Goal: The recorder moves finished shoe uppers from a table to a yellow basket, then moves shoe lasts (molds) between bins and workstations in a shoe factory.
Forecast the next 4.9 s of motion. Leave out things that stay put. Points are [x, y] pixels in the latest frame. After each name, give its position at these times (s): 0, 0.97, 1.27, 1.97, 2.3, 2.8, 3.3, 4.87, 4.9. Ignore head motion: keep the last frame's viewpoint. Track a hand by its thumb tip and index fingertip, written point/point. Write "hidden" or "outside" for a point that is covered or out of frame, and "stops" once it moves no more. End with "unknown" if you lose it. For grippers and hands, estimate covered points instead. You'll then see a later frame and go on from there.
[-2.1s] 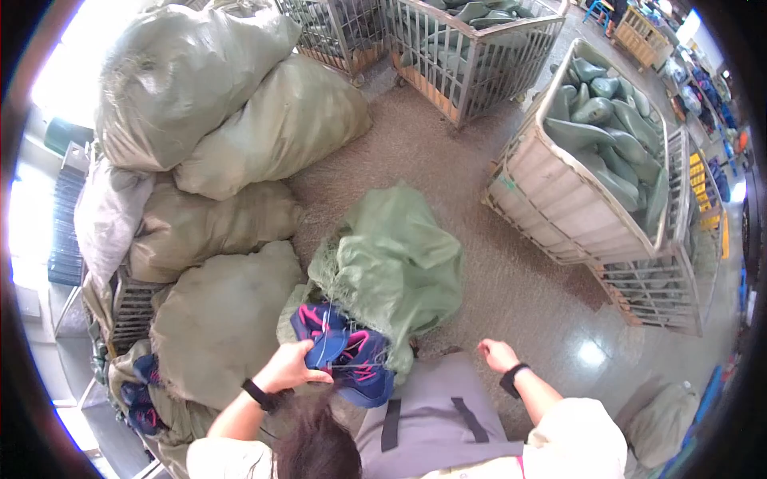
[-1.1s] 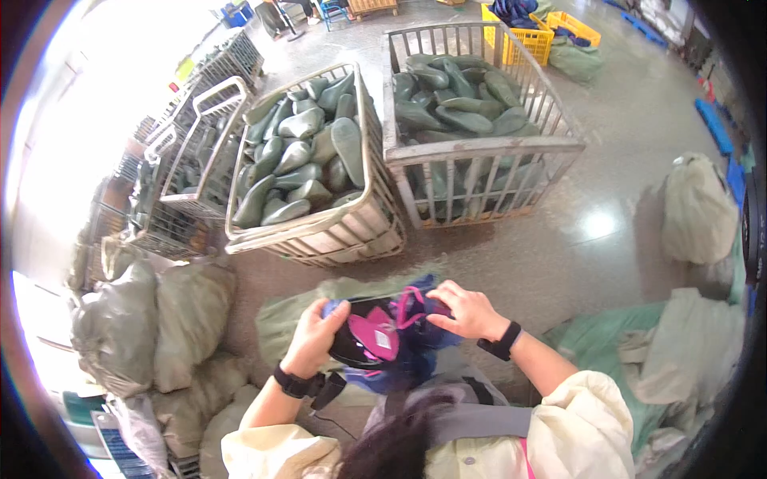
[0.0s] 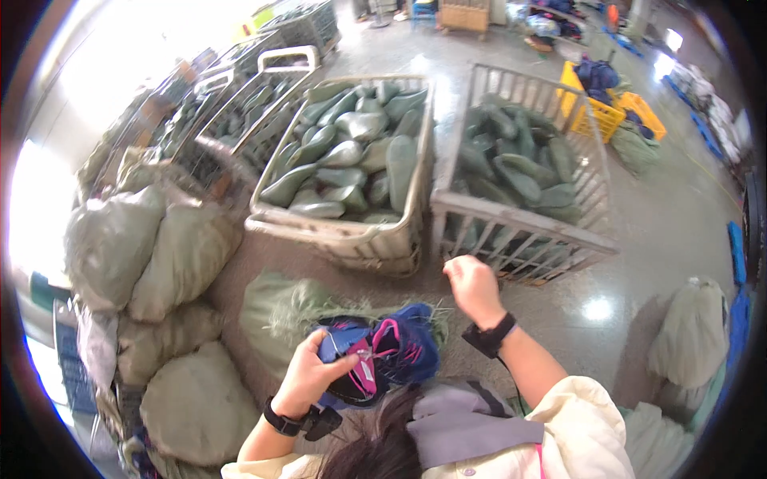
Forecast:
bundle of navy and pink shoe uppers: [378, 351] [669, 324] [681, 275] [632, 88] [604, 53] [558, 26] [528, 2] outside outside
left hand: [357, 356]/[349, 344] [705, 348]/[716, 328] [659, 157]/[666, 149] [613, 101]/[608, 98] [588, 72]/[584, 59] [549, 40]/[545, 34] [520, 10]/[520, 10] outside outside
right hand: [446, 276]/[450, 277] [667, 322]/[670, 320] [685, 272]/[685, 274] [634, 87]/[635, 85] [618, 43]/[615, 43] [563, 12]/[561, 12] outside outside outside

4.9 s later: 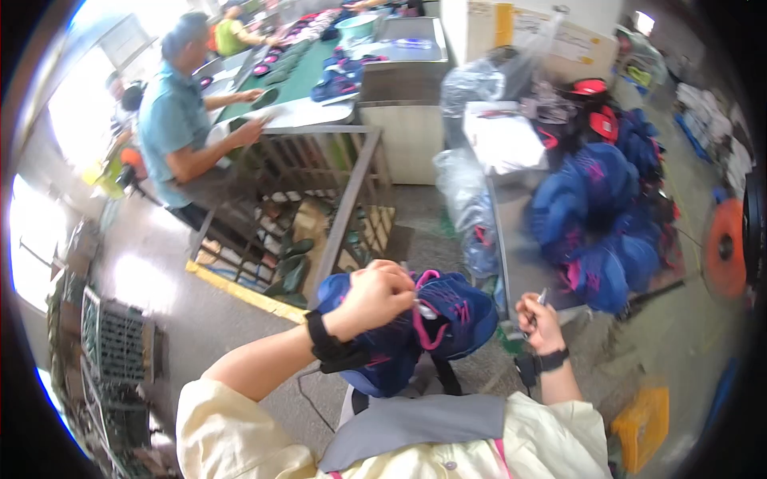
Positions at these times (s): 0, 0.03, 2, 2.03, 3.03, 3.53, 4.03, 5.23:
bundle of navy and pink shoe uppers: [407, 323] [407, 319] [404, 112] [406, 110] [412, 123] [413, 132] [417, 93] [399, 104]
small thread snips: [538, 304] [541, 307] [449, 69] [449, 69] [446, 81] [449, 82] [463, 24] [423, 45]
left hand: [409, 297]/[407, 294] [417, 296]/[414, 295] [375, 202]/[368, 202] [378, 198]/[370, 199] [390, 215]/[381, 218] [385, 219]/[374, 221] [381, 220]/[372, 224] [375, 228]/[359, 233]
right hand: [529, 300]/[526, 297] [531, 300]/[527, 296] [443, 74]/[447, 79] [442, 74]/[447, 80] [440, 88]/[447, 91] [443, 86]/[449, 89] [461, 14]/[460, 22] [418, 35]/[423, 42]

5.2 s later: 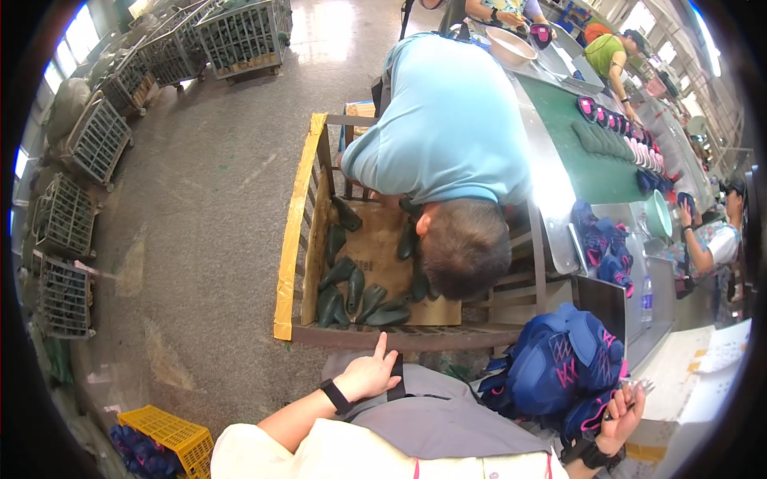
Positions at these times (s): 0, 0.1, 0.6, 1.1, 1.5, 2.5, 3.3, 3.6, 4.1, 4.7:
bundle of navy and pink shoe uppers: [561, 369] [558, 369] [550, 370] [547, 373] [547, 371] [547, 384] [520, 387] [513, 385] hidden hidden
small thread snips: [629, 395] [629, 394] [621, 383] [618, 386] [604, 388] [583, 428] [540, 444] hidden hidden hidden
left hand: [398, 380]/[392, 355] [396, 381]/[389, 356] [389, 383]/[379, 368] [390, 381]/[384, 363] [386, 371]/[378, 353] [350, 378]/[339, 388] [361, 391]/[343, 386] [370, 397]/[345, 389] [368, 399]/[346, 395] [363, 394]/[341, 390]
right hand: [643, 386]/[633, 395] [641, 385]/[633, 391] [632, 376]/[629, 378] [626, 382]/[621, 383] [610, 392]/[607, 394] [568, 430]/[570, 431] [523, 450]/[528, 456] [523, 449]/[529, 448] unknown

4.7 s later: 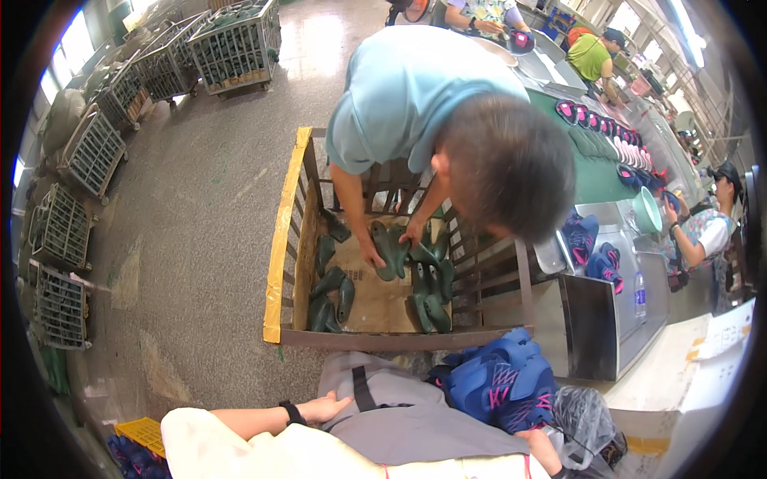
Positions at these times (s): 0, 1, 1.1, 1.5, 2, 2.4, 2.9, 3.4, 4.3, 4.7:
bundle of navy and pink shoe uppers: hidden [355, 411] [341, 410] [289, 423] [254, 436] [252, 413] [246, 317] hidden hidden hidden
left hand: [351, 398]/[332, 396] [246, 369]/[241, 361] [247, 365]/[243, 354] [254, 386]/[263, 377] [228, 430]/[236, 431] [222, 410]/[230, 405] [213, 319]/[217, 310] [162, 332]/[163, 332] [185, 412]/[195, 417] [146, 392]/[155, 396]

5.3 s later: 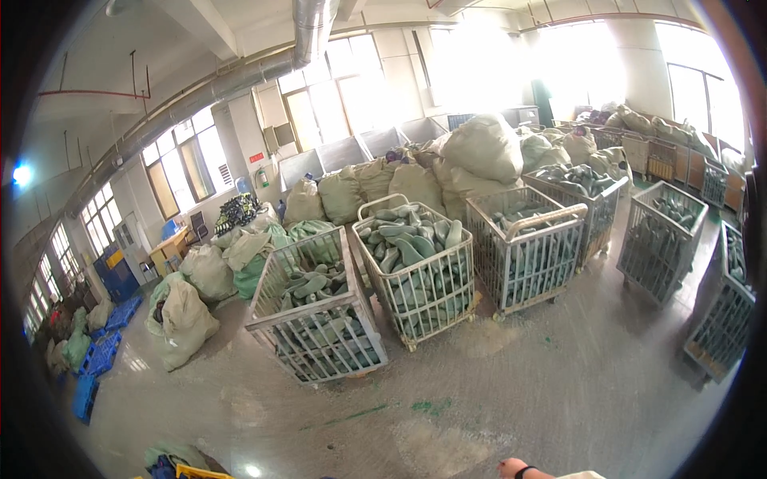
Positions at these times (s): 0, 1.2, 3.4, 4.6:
left hand: outside [331, 172]/[338, 174] [409, 363]/[400, 372] unknown
right hand: [497, 471]/[495, 469] [506, 321]/[506, 324] [330, 294]/[327, 298] unknown

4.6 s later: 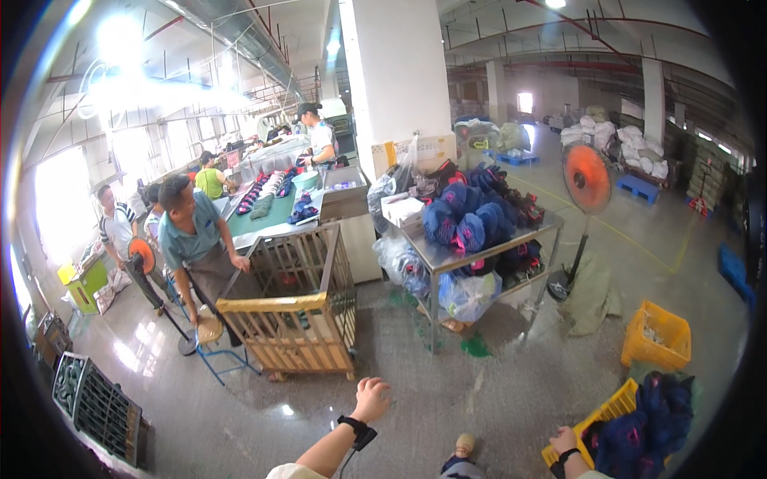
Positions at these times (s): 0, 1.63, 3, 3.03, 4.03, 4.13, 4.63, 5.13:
ring-shaped bundle of blue shoe uppers: [467, 219] [463, 205] [467, 184] [468, 186] [459, 194] [459, 189] [455, 196] [457, 190]
left hand: [388, 399]/[389, 387] [426, 243]/[423, 235] [454, 208]/[452, 210] [456, 210]/[453, 212] [458, 215]/[453, 213] [460, 215]/[455, 215] [454, 208]/[449, 209] [454, 195]/[449, 183]
right hand: [552, 441]/[560, 432] [516, 241]/[516, 241] [495, 201]/[494, 201] [494, 201]/[494, 201] [460, 208]/[461, 209] [459, 199]/[462, 199] [465, 203]/[466, 206] [469, 188]/[470, 192]

